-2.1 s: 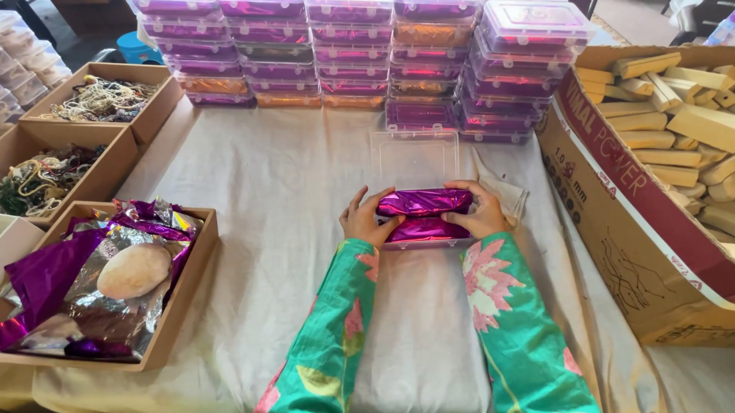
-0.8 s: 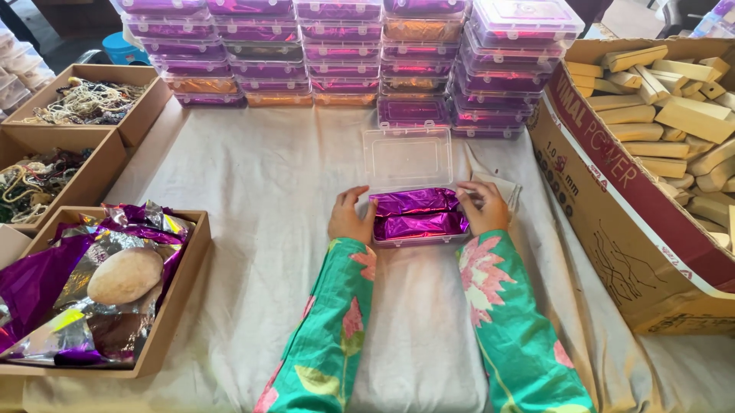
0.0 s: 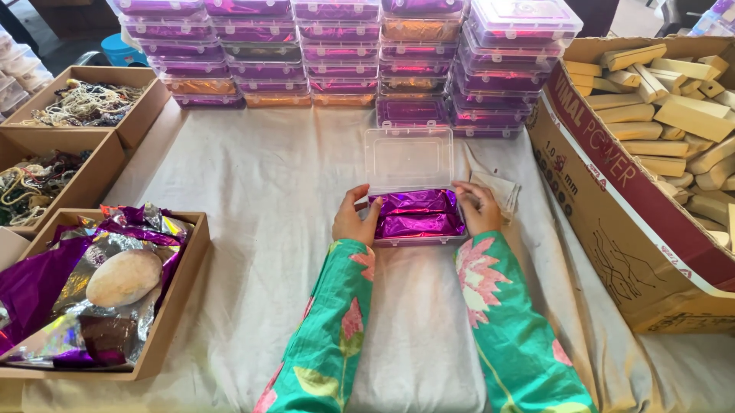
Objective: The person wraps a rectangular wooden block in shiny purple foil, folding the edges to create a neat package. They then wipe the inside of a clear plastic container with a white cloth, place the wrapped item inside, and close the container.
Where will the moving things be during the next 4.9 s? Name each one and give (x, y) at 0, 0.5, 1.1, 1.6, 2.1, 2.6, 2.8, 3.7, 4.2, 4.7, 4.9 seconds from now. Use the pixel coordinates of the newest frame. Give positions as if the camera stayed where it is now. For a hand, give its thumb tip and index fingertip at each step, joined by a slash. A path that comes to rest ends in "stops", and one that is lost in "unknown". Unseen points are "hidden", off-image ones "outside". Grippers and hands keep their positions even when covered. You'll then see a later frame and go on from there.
left hand: (379, 200)/(366, 187) (387, 204)/(380, 203) (397, 205)/(385, 189) (397, 208)/(386, 193) (370, 199)/(358, 180) (367, 194)/(359, 183) (360, 191)/(360, 183) (371, 196)/(363, 183) (372, 198)/(367, 187) (373, 201)/(360, 186) (373, 204)/(361, 186)
right hand: (461, 187)/(458, 181) (453, 192)/(451, 195) (442, 194)/(441, 183) (442, 194)/(444, 191) (455, 202)/(460, 174) (455, 205)/(459, 177) (453, 205)/(454, 182) (459, 202)/(454, 185) (451, 201)/(456, 187) (461, 209)/(459, 191) (466, 197)/(460, 188)

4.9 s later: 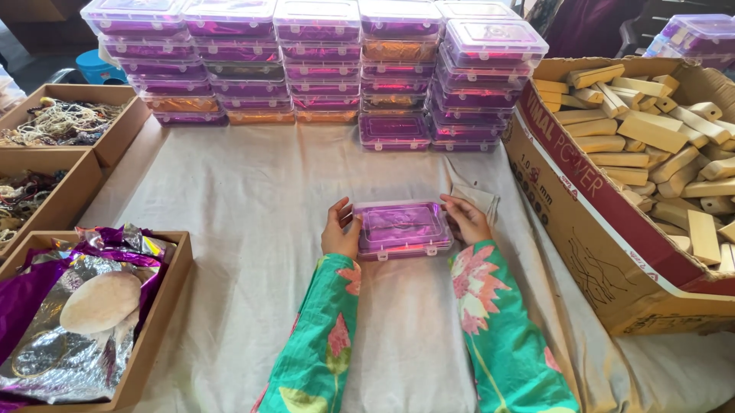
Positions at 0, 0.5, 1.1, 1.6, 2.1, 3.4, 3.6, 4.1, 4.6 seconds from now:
purple foil-wrapped block: (401, 219) (399, 216) (395, 211) (390, 208) (399, 196) (363, 211) (422, 210) (370, 217) (366, 217)
clear plastic container with hinged lid: (403, 229) (402, 227) (397, 224) (391, 217) (401, 204) (389, 222) (396, 223) (394, 228) (398, 230)
white cloth: (478, 203) (478, 203) (478, 203) (478, 203) (478, 203) (393, 213) (394, 212) (423, 216) (401, 216)
left hand: (359, 215)/(346, 198) (359, 213)/(359, 196) (406, 258)/(402, 218) (393, 228)/(386, 208) (390, 227)/(392, 197) (355, 214)/(347, 199) (353, 213)/(352, 201) (353, 216)/(347, 201) (355, 217)/(346, 202)
right hand: (449, 206)/(443, 198) (433, 213)/(433, 196) (407, 222)/(410, 199) (412, 240)/(408, 203) (421, 224)/(427, 190) (386, 229)/(391, 205) (353, 231)/(361, 200) (379, 244)/(384, 205) (362, 238)/(377, 198)

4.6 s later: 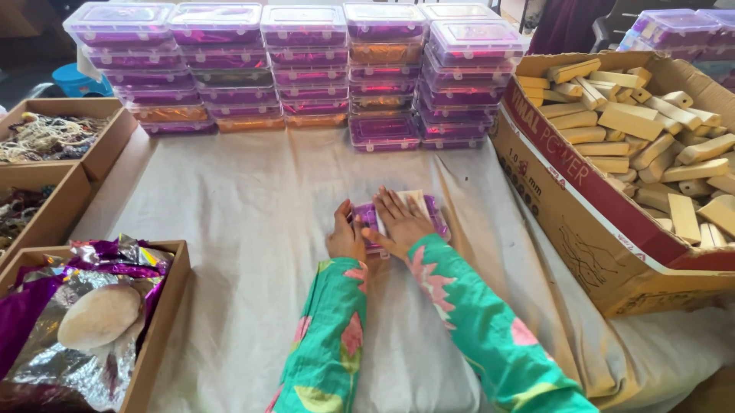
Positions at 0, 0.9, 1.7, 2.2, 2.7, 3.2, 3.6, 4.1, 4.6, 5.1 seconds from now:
purple foil-wrapped block: (367, 215) (414, 209) (402, 209) (416, 206) (379, 211) (382, 214) (422, 209) (381, 214) (375, 216) (398, 211)
white cloth: (402, 211) (382, 219) (395, 234) (384, 218) (415, 209) (415, 232) (388, 215) (413, 213) (404, 211) (434, 206)
right hand: (366, 235)/(377, 195) (361, 236)/(355, 207) (380, 251)/(373, 220) (367, 229)/(362, 200) (400, 213)/(403, 183) (398, 242)/(394, 211) (364, 230)/(364, 199) (401, 218)/(405, 190) (385, 214)/(391, 188) (426, 202)/(432, 178)

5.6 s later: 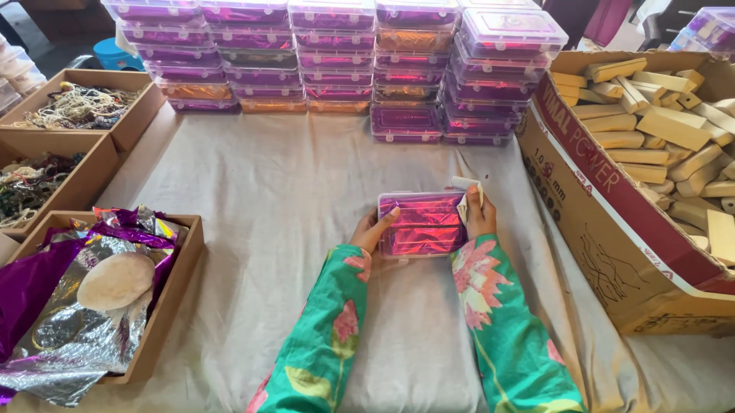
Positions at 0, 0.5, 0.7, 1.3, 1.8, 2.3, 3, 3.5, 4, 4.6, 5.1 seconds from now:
white cloth: (466, 198) (388, 217) (437, 208) (431, 206) (402, 221) (397, 222) (417, 214) (465, 200) (437, 205) (440, 207) (436, 202)
left hand: (394, 210)/(399, 206) (354, 199)/(382, 198) (368, 200)/(383, 205) (368, 202)/(379, 203) (367, 201)/(375, 200) (365, 200)/(374, 200) (368, 201)/(379, 199) (387, 202)/(390, 188) (375, 199)/(391, 197) (366, 197)/(398, 195) (396, 208)/(389, 202)
right hand: (474, 187)/(457, 186) (365, 240)/(372, 199) (421, 212)/(432, 181) (413, 213)/(420, 181) (378, 228)/(381, 192) (374, 233)/(379, 197) (391, 217)/(404, 182) (469, 191)/(460, 189) (415, 209)/(426, 176) (432, 209)/(444, 183) (423, 202)/(433, 173)

